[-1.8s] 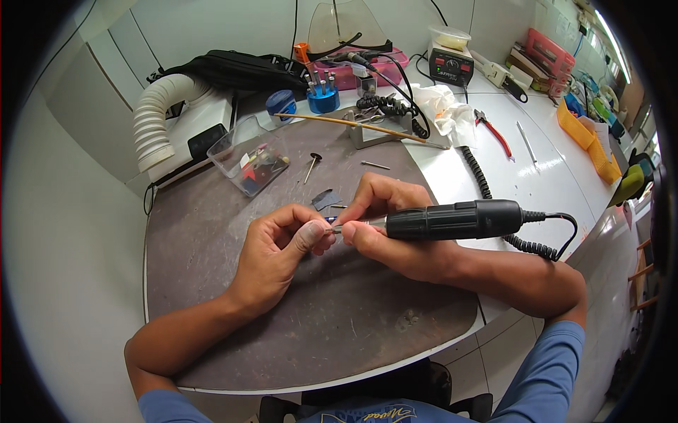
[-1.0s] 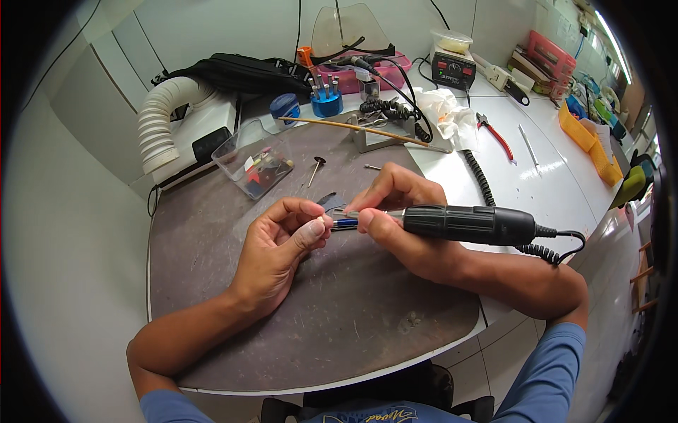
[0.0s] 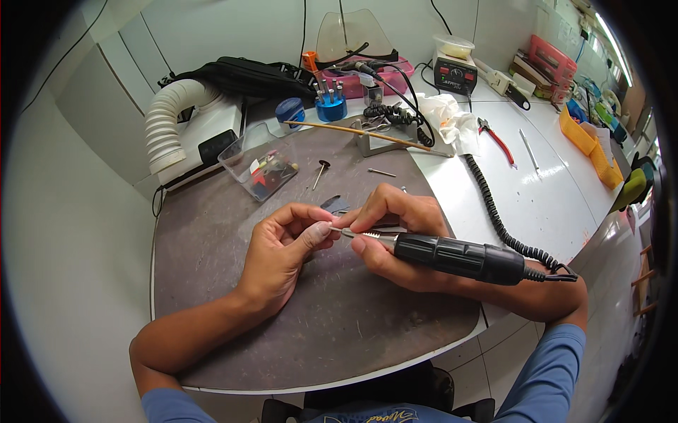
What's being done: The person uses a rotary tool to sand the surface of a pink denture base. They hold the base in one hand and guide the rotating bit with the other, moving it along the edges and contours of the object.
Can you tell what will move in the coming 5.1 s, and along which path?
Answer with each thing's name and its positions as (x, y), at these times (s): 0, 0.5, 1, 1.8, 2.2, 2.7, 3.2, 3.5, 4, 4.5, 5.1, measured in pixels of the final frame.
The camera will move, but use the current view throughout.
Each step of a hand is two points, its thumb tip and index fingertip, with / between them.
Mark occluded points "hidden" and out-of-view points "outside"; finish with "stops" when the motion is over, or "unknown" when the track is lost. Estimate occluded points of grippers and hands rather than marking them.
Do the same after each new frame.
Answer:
black rotary handpiece: (450, 256) (447, 247) (432, 261) (434, 265) (435, 266) (436, 270) (440, 255) (440, 258) (444, 253) (449, 248) (449, 245)
metal rotary bit: (337, 229) (338, 222) (337, 228) (338, 229) (338, 230) (342, 236) (344, 233) (343, 236) (346, 235) (352, 233) (353, 230)
left hand: (323, 226)/(327, 216) (322, 223)/(326, 213) (324, 223)/(324, 205) (323, 224)/(322, 205) (323, 225)/(327, 213) (324, 223)/(334, 223) (333, 230)/(338, 227) (330, 226)/(338, 230) (337, 231)/(341, 233) (342, 229)/(346, 233) (344, 232)/(350, 224)

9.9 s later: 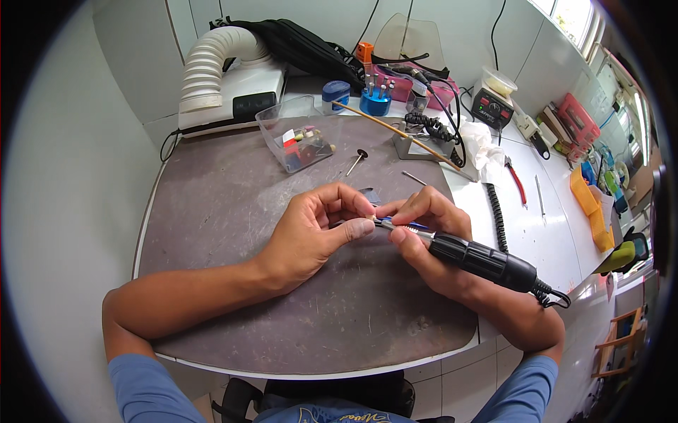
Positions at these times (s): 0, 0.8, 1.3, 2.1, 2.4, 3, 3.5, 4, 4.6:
black rotary handpiece: (477, 259) (462, 285) (468, 274) (469, 276) (469, 277) (479, 270) stops
metal rotary bit: (386, 224) (376, 222) (378, 221) (377, 221) (376, 222) (387, 205) (384, 213) (380, 219) (380, 221)
left hand: (370, 226)/(370, 212) (365, 223)/(361, 212) (364, 213)/(366, 207) (361, 206)/(369, 216) (361, 204)/(370, 218) (360, 206)/(360, 203) (362, 216)/(371, 215) stops
right hand: (395, 233)/(401, 222) (387, 244)/(397, 226) (390, 240)/(400, 222) unknown

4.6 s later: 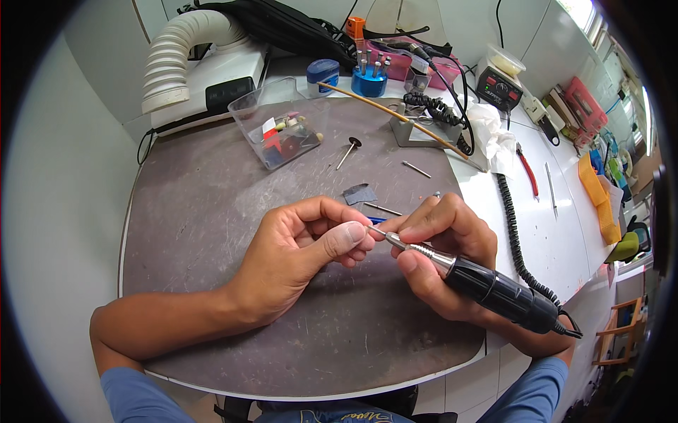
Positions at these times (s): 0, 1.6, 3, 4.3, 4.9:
black rotary handpiece: (492, 290) (488, 292) (497, 285) (470, 306) (482, 333)
small cream dental piece: (367, 227) hidden (375, 263) stops
blue mechanical pencil: (378, 220) (378, 220) (378, 220) (397, 214) (362, 195)
metal rotary bit: (377, 229) (376, 228) (488, 358) (461, 375) (482, 363)
right hand: (401, 259)/(405, 235) (399, 260)/(405, 234) (475, 316)/(491, 266) (513, 345)/(500, 337) (486, 325)/(487, 315)

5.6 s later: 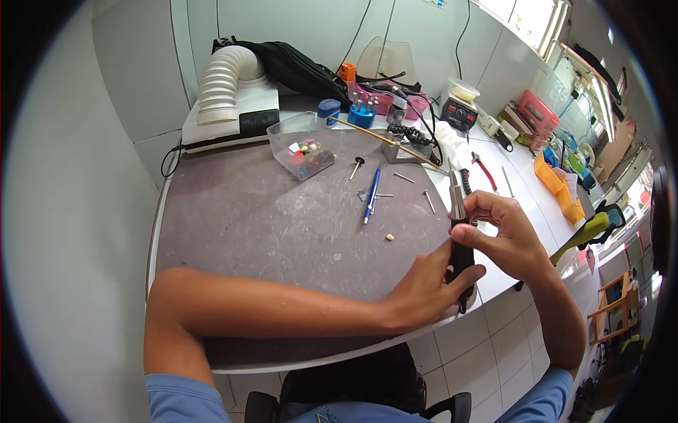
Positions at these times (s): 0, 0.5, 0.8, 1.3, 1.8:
metal rotary bit: (450, 166) (435, 188) (426, 200) (412, 218) (412, 218)
right hand: (454, 230)/(459, 220) (428, 156)/(423, 172) (412, 196)/(414, 192) (332, 123)/(330, 121) (326, 137)/(324, 136)

